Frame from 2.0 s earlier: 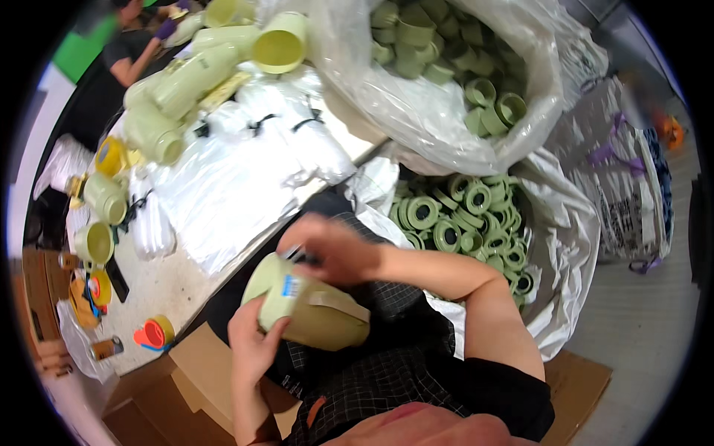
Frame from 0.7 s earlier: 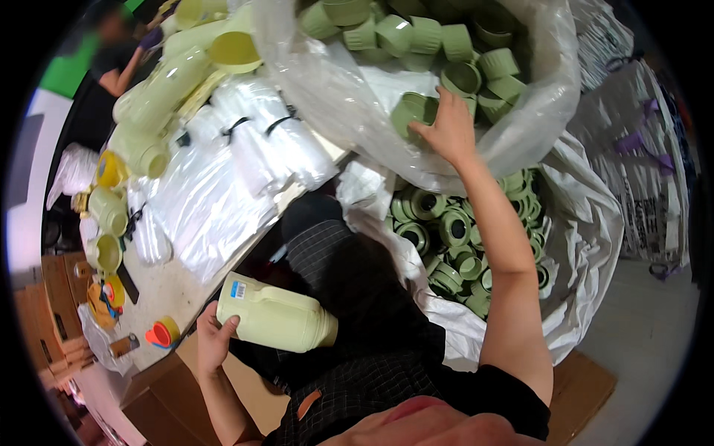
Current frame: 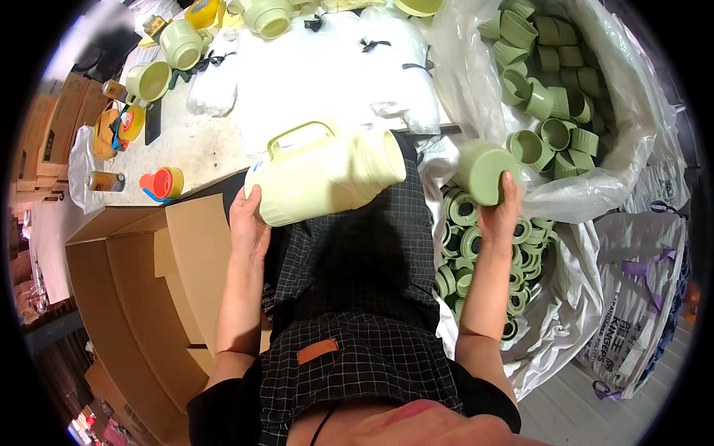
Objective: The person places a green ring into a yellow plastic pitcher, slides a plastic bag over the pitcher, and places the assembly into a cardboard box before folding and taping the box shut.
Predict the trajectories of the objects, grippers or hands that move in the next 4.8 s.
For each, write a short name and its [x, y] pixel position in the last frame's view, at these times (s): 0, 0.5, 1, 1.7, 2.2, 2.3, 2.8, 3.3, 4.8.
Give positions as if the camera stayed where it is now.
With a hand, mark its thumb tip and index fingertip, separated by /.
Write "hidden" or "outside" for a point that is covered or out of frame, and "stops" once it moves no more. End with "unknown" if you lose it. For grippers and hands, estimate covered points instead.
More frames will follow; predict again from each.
pale yellow plastic pitcher: [324, 176] [314, 190] [337, 236] [326, 229] [343, 225] [346, 226] [323, 232] [355, 231] [366, 241]
green cup-shaped cap: [486, 171] [419, 201] [310, 266] [304, 266] [301, 266] [301, 269] [302, 271] [303, 274] hidden
green plastic ring: hidden hidden hidden hidden hidden hidden [448, 268] [450, 185] [405, 214]
left hand: [255, 184]/[265, 173] [245, 219]/[244, 193] [345, 212]/[343, 184] [308, 235]/[306, 207] [306, 224]/[311, 202] [308, 226]/[313, 204] [286, 234]/[285, 214] [309, 233]/[314, 214] [333, 260]/[331, 226]
right hand: [508, 170]/[501, 156] [437, 196]/[417, 171] [444, 223]/[458, 213] [459, 241]/[470, 229] [446, 267]/[451, 263] [455, 263]/[461, 257] [444, 265]/[459, 263] [438, 210]/[450, 180] [400, 198]/[390, 162]

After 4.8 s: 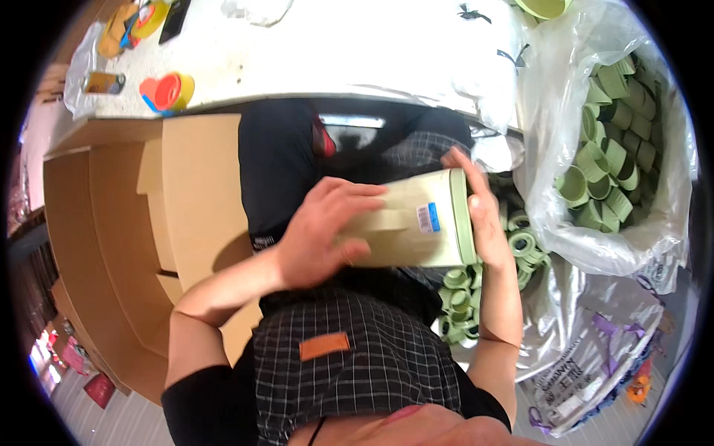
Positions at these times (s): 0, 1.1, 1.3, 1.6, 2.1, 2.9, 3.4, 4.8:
pale yellow plastic pitcher: [396, 221] [379, 205] [379, 205] [379, 205] [158, 223] hidden hidden hidden
green cup-shaped cap: hidden [310, 235] [310, 235] [310, 235] [195, 303] hidden hidden hidden
green plastic ring: [461, 216] [449, 177] [449, 177] [449, 177] [96, 179] hidden hidden hidden
clear plastic bag: hidden [439, 112] [439, 121] [442, 161] [144, 230] hidden hidden hidden
pale yellow plastic pitcher: hidden [169, 35] [169, 35] [169, 35] [169, 35] [169, 35] [182, 10] [391, 181]
left hand: [374, 250]/[383, 208] [439, 102]/[448, 107] [414, 86]/[413, 102] [390, 165]/[387, 128] [138, 278]/[117, 265] [166, 172]/[151, 155] [156, 20]/[159, 22] [364, 104]/[364, 107]
right hand: [467, 201]/[459, 150] [451, 115]/[453, 108] [490, 130]/[494, 129] [467, 204]/[468, 191] [278, 290]/[248, 265] [419, 149]/[436, 123] [578, 179]/[580, 180] [460, 224]/[475, 224]

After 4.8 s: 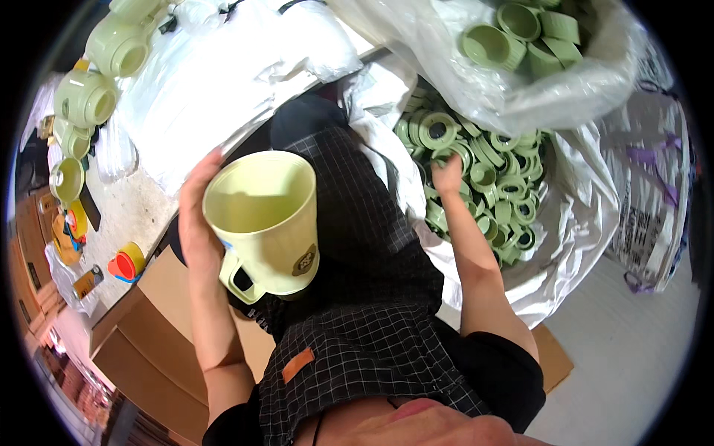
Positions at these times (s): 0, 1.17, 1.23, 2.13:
pale yellow plastic pitcher: [268, 226] [304, 245] [300, 243] [290, 243]
green cup-shaped cap: hidden hidden [259, 310] [242, 294]
green plastic ring: [448, 159] [298, 207] [306, 190] [305, 197]
left hand: [187, 205]/[208, 187] [279, 284]/[263, 252] [312, 294]/[282, 257] [209, 126]/[204, 127]
right hand: [428, 164]/[443, 153] [316, 246]/[298, 196] [307, 209]/[302, 171] [327, 237]/[285, 175]

